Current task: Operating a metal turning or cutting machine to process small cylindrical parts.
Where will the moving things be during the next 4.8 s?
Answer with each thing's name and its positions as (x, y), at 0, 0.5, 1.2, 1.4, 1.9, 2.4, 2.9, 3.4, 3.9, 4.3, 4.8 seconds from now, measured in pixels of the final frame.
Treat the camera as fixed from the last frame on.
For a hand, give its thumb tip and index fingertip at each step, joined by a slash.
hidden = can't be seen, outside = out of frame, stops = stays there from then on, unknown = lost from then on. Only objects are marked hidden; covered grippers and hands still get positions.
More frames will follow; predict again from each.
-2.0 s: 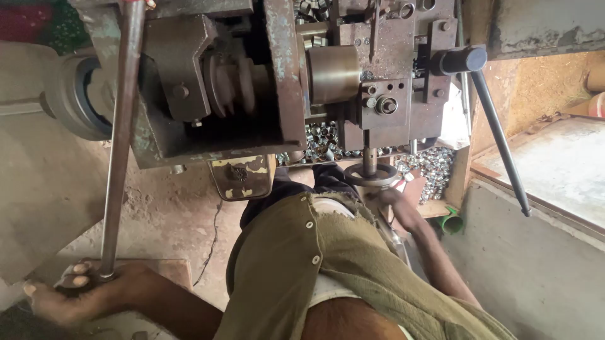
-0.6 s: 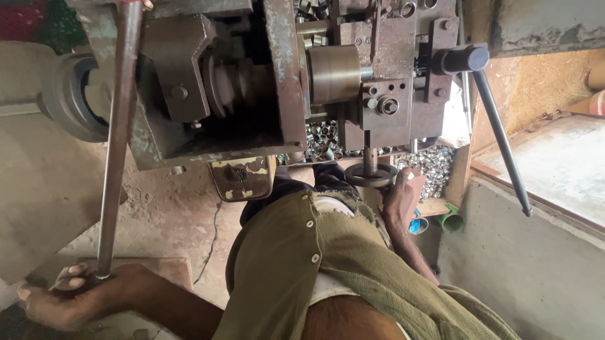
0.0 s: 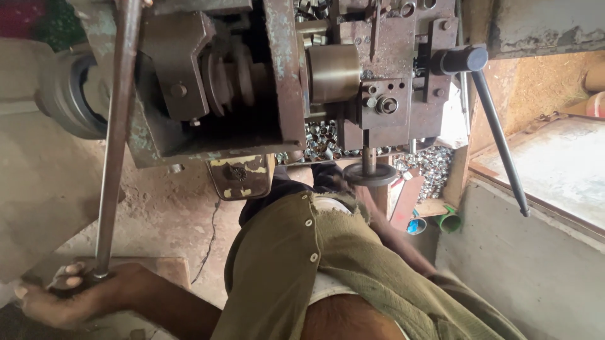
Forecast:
long steel lever: (115, 141) (126, 137) (117, 145) (118, 145) (118, 148) (119, 144) (130, 143) (119, 141) stops
left hand: (71, 276)/(31, 295) (98, 265)/(61, 295) (70, 271)/(30, 296) (66, 275)/(29, 298) (64, 292)/(44, 291) (75, 266)/(30, 291) (108, 265)/(66, 290) (60, 284)/(22, 284) (76, 279)/(37, 292) (67, 285)/(30, 296) (73, 276)/(38, 289)
right hand: (349, 179)/(348, 176) (358, 175)/(357, 169) (358, 184)/(355, 177) (397, 174)/(375, 178) (412, 170)/(388, 189) (354, 187)/(356, 173) (368, 180)/(360, 175) (381, 176)/(377, 170) (408, 169)/(385, 187) (414, 169)/(392, 190) (373, 177)/(368, 178)

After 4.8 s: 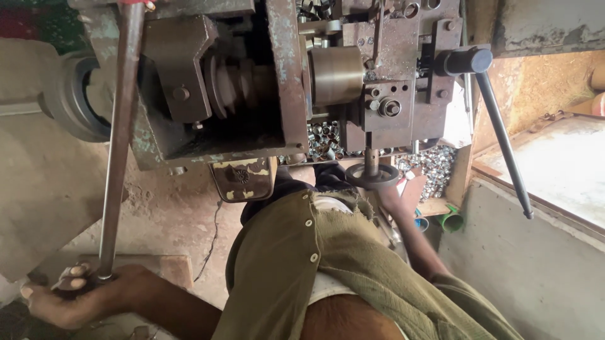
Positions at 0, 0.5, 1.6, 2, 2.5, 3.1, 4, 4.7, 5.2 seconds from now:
left hand: (71, 278)/(36, 291) (103, 268)/(64, 290) (73, 272)/(33, 302) (77, 271)/(35, 298) (77, 271)/(42, 292) (73, 268)/(33, 295) (73, 272)/(30, 297) (76, 269)/(36, 295) (71, 286)/(30, 297)
right hand: (372, 178)/(367, 179) (368, 178)/(358, 173) (414, 172)/(389, 184) (403, 174)/(387, 191) (383, 200)/(370, 194) (375, 189)/(370, 179) (414, 171)/(387, 188) (388, 190)/(378, 193) (354, 185)/(349, 181)

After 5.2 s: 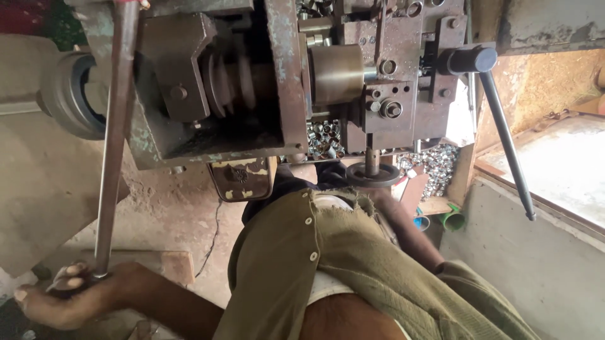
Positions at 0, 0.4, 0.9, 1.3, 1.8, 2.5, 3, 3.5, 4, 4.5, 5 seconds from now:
left hand: (69, 282)/(28, 294) (71, 273)/(29, 301) (75, 277)/(36, 300) (76, 271)/(36, 299) (74, 276)/(35, 295) (62, 271)/(25, 295) (67, 280)/(29, 299) (71, 283)/(30, 302) (77, 267)/(35, 291) (90, 270)/(46, 297) (73, 273)/(31, 302)
right hand: (354, 183)/(350, 179) (358, 188)/(358, 174) (411, 172)/(388, 174) (400, 174)/(381, 189) (379, 191)/(370, 186) (380, 187)/(373, 178) (401, 175)/(379, 185) (413, 170)/(389, 190) (380, 181)/(375, 179) (362, 182)/(353, 175) (358, 189)/(355, 173)

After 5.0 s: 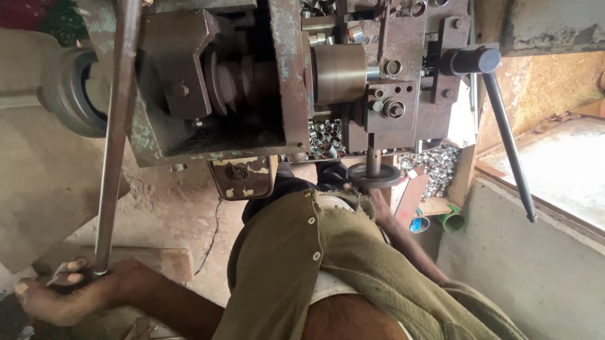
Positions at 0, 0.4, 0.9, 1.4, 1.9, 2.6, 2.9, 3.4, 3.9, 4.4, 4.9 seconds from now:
left hand: (72, 268)/(30, 297) (70, 271)/(31, 293) (77, 264)/(36, 294) (81, 262)/(37, 286) (65, 271)/(27, 283) (73, 261)/(35, 287) (76, 258)/(35, 284) (74, 256)/(31, 282) (95, 264)/(57, 287) (71, 265)/(30, 289) (74, 264)/(35, 288)
right hand: (359, 188)/(357, 171) (416, 167)/(387, 173) (385, 177)/(375, 190) (368, 197)/(362, 190) (365, 187)/(361, 175) (412, 169)/(386, 174) (418, 167)/(392, 185) (352, 176)/(352, 173) (359, 178)/(356, 178) (381, 182)/(375, 174) (410, 173)/(384, 177)

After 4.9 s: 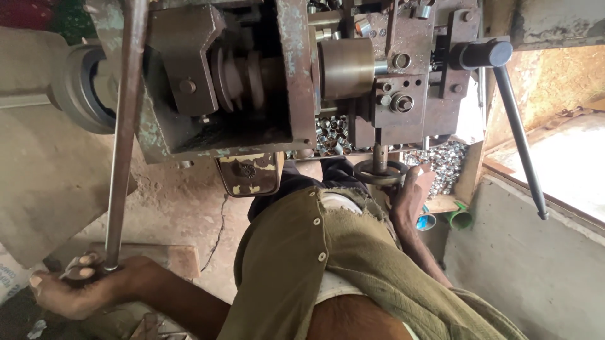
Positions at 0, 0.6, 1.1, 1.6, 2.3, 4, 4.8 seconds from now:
right hand: (419, 169)/(392, 173) (411, 167)/(389, 185) (389, 181)/(380, 182) (380, 179)/(367, 176) (415, 169)/(390, 173) (379, 180)/(368, 173) (419, 168)/(393, 177)

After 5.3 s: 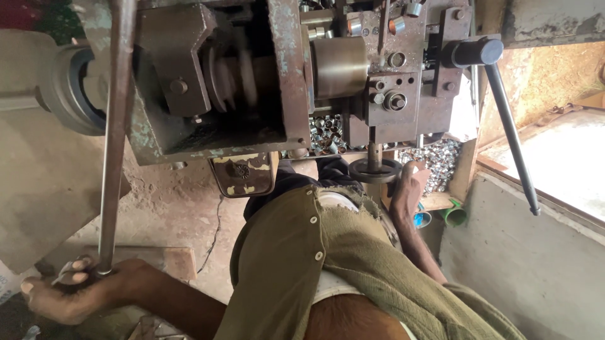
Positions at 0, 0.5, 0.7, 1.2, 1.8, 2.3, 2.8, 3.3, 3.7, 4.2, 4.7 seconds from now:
left hand: (80, 263)/(41, 289) (80, 261)/(41, 285) (87, 262)/(47, 287) (77, 260)/(37, 290) (78, 262)/(36, 290) (80, 263)/(39, 286) (72, 268)/(35, 285) (90, 262)/(47, 289) (76, 261)/(35, 291) (71, 273)/(36, 284) (75, 268)/(40, 289)
right hand: (417, 167)/(393, 188) (391, 183)/(384, 184) (360, 179)/(356, 172) (378, 183)/(374, 177) (413, 167)/(387, 184) (421, 164)/(396, 187) (380, 179)/(376, 177) (361, 175)/(355, 170) (378, 175)/(374, 169) (417, 166)/(389, 177) (420, 163)/(397, 181)

